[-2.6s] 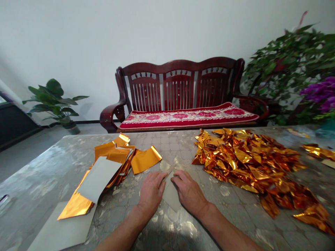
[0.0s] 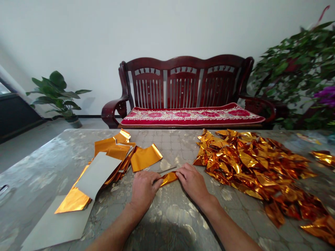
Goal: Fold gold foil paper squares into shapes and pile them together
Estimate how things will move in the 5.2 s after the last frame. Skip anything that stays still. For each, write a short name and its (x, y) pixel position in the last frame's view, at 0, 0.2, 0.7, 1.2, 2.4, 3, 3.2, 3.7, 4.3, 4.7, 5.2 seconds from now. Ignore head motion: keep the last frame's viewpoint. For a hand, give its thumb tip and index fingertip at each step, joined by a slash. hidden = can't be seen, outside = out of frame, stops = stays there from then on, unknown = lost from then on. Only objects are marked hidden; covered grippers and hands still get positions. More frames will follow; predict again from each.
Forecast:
left hand: (162, 179)/(162, 181) (161, 179)/(160, 181) (159, 177)/(156, 180) (159, 177)/(155, 179) (160, 179)/(162, 180) (162, 187)/(165, 177) (163, 187)/(166, 178) (163, 193)/(168, 182) (166, 202)/(168, 182) (163, 207)/(163, 183) (159, 201)/(167, 188)
right hand: (178, 172)/(177, 175) (178, 175)/(177, 180) (179, 177)/(179, 181) (179, 177)/(179, 180) (181, 177)/(180, 180) (180, 176)/(179, 178) (177, 177)/(177, 179) (174, 191)/(167, 182) (168, 204)/(170, 180) (178, 196)/(174, 176) (177, 185)/(173, 181)

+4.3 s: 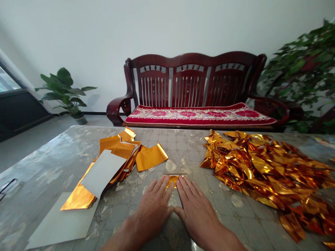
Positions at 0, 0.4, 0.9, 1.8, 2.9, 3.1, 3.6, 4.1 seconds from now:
left hand: (172, 205)/(174, 184) (169, 210)/(169, 185) (165, 204)/(173, 191) (171, 191)/(171, 189) (171, 185)/(169, 188) (168, 184)/(169, 185) (163, 182)/(168, 182) (162, 180)/(167, 179)
right hand: (173, 207)/(176, 182) (184, 199)/(180, 178) (183, 188)/(179, 184) (178, 184)/(178, 189) (176, 188)/(176, 186) (175, 181)/(176, 185) (177, 180)/(177, 185) (180, 180)/(180, 185)

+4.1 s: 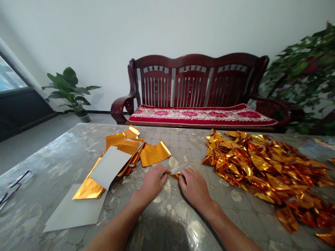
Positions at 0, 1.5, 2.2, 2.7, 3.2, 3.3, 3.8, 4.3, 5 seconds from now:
left hand: (166, 175)/(170, 174) (166, 173)/(170, 173) (170, 173)/(169, 176) (169, 173)/(168, 177) (172, 175)/(173, 175) (174, 178)/(175, 177) (175, 185)/(180, 181) (182, 196)/(183, 196) (182, 196)/(183, 197)
right hand: (182, 175)/(182, 180) (179, 171)/(181, 175) (179, 173)/(182, 177) (179, 172)/(182, 177) (181, 173)/(181, 174) (181, 173)/(181, 175) (187, 173)/(184, 173) (185, 171)/(186, 171) (184, 171)/(184, 170)

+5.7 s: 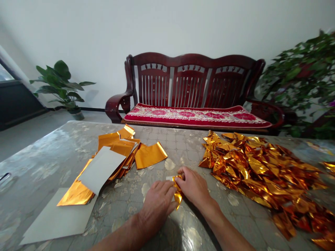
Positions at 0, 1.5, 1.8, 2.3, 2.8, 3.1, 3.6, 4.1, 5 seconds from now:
gold foil paper square with gray backing: (177, 190) (175, 192) (175, 193) (176, 194) (175, 193) (173, 188) (168, 181) stops
left hand: (178, 200)/(178, 191) (174, 201)/(175, 188) (174, 200)/(175, 188) (175, 199)/(175, 189) (175, 198)/(175, 188) (175, 200)/(177, 199) (162, 188)/(162, 189) (164, 194)/(171, 186) (166, 193)/(171, 185)
right hand: (179, 177)/(179, 174) (175, 181)/(174, 183) (175, 182)/(174, 185) (174, 183)/(174, 185) (179, 188)/(174, 192) (178, 186)/(174, 191) (176, 186)/(170, 189) (184, 186)/(172, 186) (179, 181)/(175, 182)

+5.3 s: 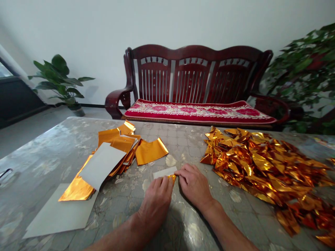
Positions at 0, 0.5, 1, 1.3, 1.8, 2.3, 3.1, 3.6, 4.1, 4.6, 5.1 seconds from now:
gold foil paper square with gray backing: (169, 176) (168, 178) (168, 177) (168, 176) (168, 177) (167, 177) (170, 181) (171, 181) (171, 181) (173, 186) (175, 180)
left hand: (166, 190)/(172, 182) (165, 195)/(173, 182) (163, 194)/(173, 185) (165, 193)/(174, 183) (168, 193)/(175, 182) (168, 194)/(173, 184) (164, 178)/(165, 174) (163, 183)/(163, 185) (166, 180)/(163, 180) (166, 185)/(164, 186) (172, 181)/(171, 181)
right hand: (181, 175)/(175, 176) (176, 172)/(178, 173) (177, 176)/(175, 173) (176, 176)/(175, 174) (175, 174)/(176, 174) (174, 173)/(176, 173) (177, 174)/(178, 175) (180, 176)/(178, 180) stops

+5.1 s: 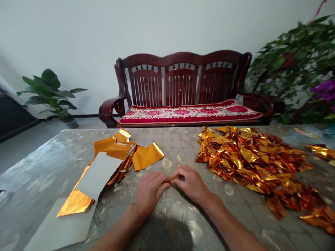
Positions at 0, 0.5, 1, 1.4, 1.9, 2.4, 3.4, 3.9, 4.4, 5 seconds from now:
gold foil paper square with gray backing: (172, 181) (167, 183) (165, 180) (165, 185) (165, 188) (166, 192) stops
left hand: (169, 183)/(168, 182) (167, 179)/(168, 187) (168, 184)/(167, 181) (163, 174)/(165, 176) stops
right hand: (174, 179)/(175, 181) (172, 179)/(169, 175) (169, 179)/(167, 175) (169, 177)/(164, 176) (167, 176)/(168, 175) (167, 177)/(168, 177) (171, 176)/(169, 178) (169, 177)/(166, 180) stops

